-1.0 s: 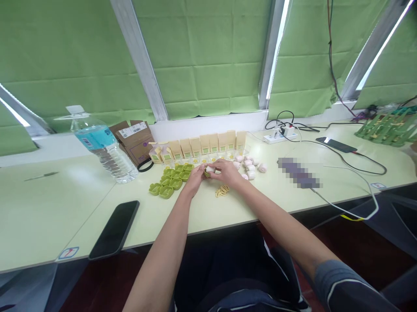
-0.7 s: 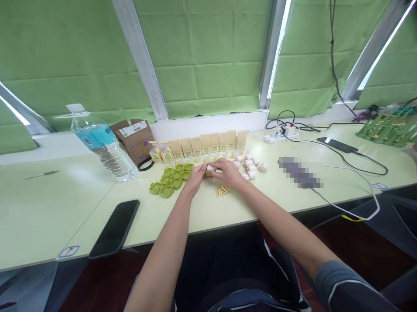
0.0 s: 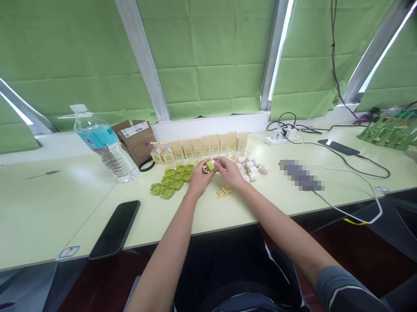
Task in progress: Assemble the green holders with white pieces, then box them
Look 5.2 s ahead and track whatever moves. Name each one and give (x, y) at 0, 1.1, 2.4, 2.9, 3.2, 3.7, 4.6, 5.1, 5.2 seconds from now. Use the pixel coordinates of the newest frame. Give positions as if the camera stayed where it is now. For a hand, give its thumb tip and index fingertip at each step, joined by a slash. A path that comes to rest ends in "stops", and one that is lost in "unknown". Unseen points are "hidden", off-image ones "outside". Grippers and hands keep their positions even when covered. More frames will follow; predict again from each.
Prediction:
clear cover with yellow sticker: hidden hidden (220, 157) (219, 154) (220, 158) (218, 163) stops
left hand: (217, 170)/(212, 160) (209, 173)/(209, 162) (210, 175)/(210, 164) (210, 173)/(209, 162) (210, 172)/(208, 162) (210, 169)/(205, 160) (211, 169)/(202, 159) (215, 172)/(208, 160) (214, 171)/(208, 159)
right hand: (215, 163)/(212, 160) (215, 167)/(210, 162) (221, 162)/(219, 154) (215, 160)/(214, 148) (211, 163)/(215, 149) (214, 168)/(218, 153) (214, 169)/(213, 155) stops

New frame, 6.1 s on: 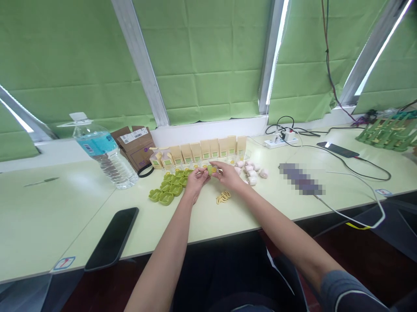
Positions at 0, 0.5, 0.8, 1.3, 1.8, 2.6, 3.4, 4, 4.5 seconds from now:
green square holder: (188, 173) (188, 173) (188, 173) (188, 173) (188, 173) (188, 173) (192, 174) (198, 178) (201, 173)
small yellow stick: hidden hidden hidden hidden hidden (219, 197) (216, 186) (213, 181) (214, 179)
left hand: (210, 171)/(207, 172) (210, 169)/(209, 168) (211, 170)/(208, 168) (210, 171)/(209, 171) (206, 169)/(207, 170) (209, 175)/(212, 176) (193, 177)/(192, 174) (202, 181)/(205, 173) (205, 174)/(204, 163)
right hand: (213, 174)/(208, 163) (209, 177)/(209, 164) (208, 178)/(208, 166) (212, 181)/(213, 170) (214, 173)/(214, 164) (219, 197)/(222, 194) (216, 190)/(221, 188) (213, 182)/(220, 182) (215, 180)/(217, 179)

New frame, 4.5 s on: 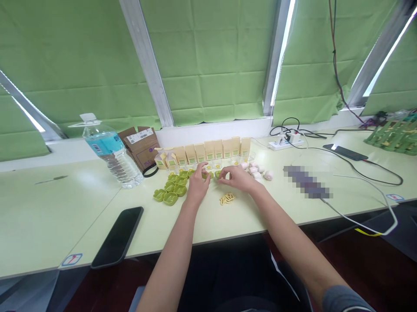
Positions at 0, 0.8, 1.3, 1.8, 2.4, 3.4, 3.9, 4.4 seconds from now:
green square holder: (205, 173) (215, 170) (212, 169) (210, 170) (215, 172) stops
small yellow stick: (218, 180) (218, 176) (218, 176) (218, 170) (217, 172) hidden hidden hidden
left hand: (209, 175)/(208, 164) (217, 173)/(210, 163) (217, 173)/(211, 163) (212, 177)/(210, 165) (216, 179)/(217, 168) (220, 181)/(221, 171) (220, 180)/(218, 169) (219, 179)/(216, 170)
right hand: (219, 181)/(221, 180) (218, 177)/(222, 178) (219, 178)/(217, 173) (223, 173)/(218, 171) (221, 174)/(217, 172) (220, 175)/(219, 179) (219, 175)/(216, 174) (218, 173)/(217, 168)

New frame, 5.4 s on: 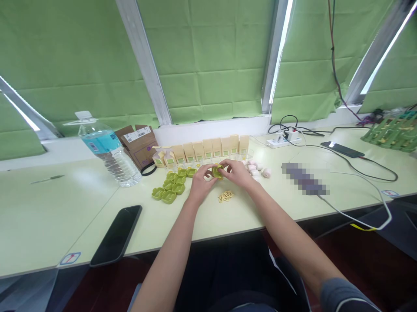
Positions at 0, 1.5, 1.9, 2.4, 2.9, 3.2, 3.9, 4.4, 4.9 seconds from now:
right hand: (220, 171)/(218, 169) (220, 170)/(220, 170) (223, 171)/(222, 171) (220, 170)/(218, 167) (220, 171)/(216, 168) (220, 170)/(218, 168) (223, 161)/(222, 162) (240, 169)/(240, 167) (217, 161)/(219, 156)

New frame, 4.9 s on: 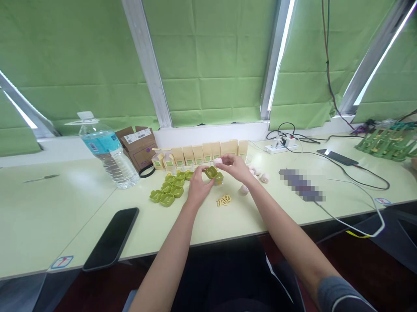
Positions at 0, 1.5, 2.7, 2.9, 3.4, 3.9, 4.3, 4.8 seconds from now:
white rounded piece: (218, 161) (214, 171) (213, 174) (213, 175) (213, 174) (214, 169) stops
left hand: (214, 178)/(210, 169) (217, 179)/(213, 167) (208, 172)/(212, 171) (209, 173)/(212, 171) (207, 170)/(212, 170) (214, 172)/(213, 166) (214, 177)/(211, 165) (213, 179)/(211, 167)
right hand: (216, 165)/(218, 160) (214, 175)/(214, 169) (212, 177)/(209, 171) (213, 179)/(209, 173) (212, 177)/(209, 169) (215, 172)/(214, 167) (215, 172)/(212, 167) (219, 167)/(212, 171)

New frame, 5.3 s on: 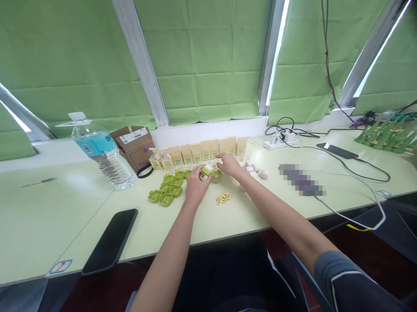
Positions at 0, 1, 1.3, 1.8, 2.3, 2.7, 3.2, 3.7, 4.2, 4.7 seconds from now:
green square holder: (206, 171) (202, 170) (201, 169) (200, 170) (203, 171) (207, 171) (209, 171) (213, 168) (215, 168) (212, 167)
right hand: (218, 163)/(215, 157) (213, 162)/(214, 151) (214, 168)/(215, 154) (215, 169)/(216, 151) (213, 169)/(213, 157) (213, 168)/(212, 161) (212, 169)/(210, 161) (210, 176)/(210, 159) (213, 174)/(211, 160) (208, 174)/(209, 160)

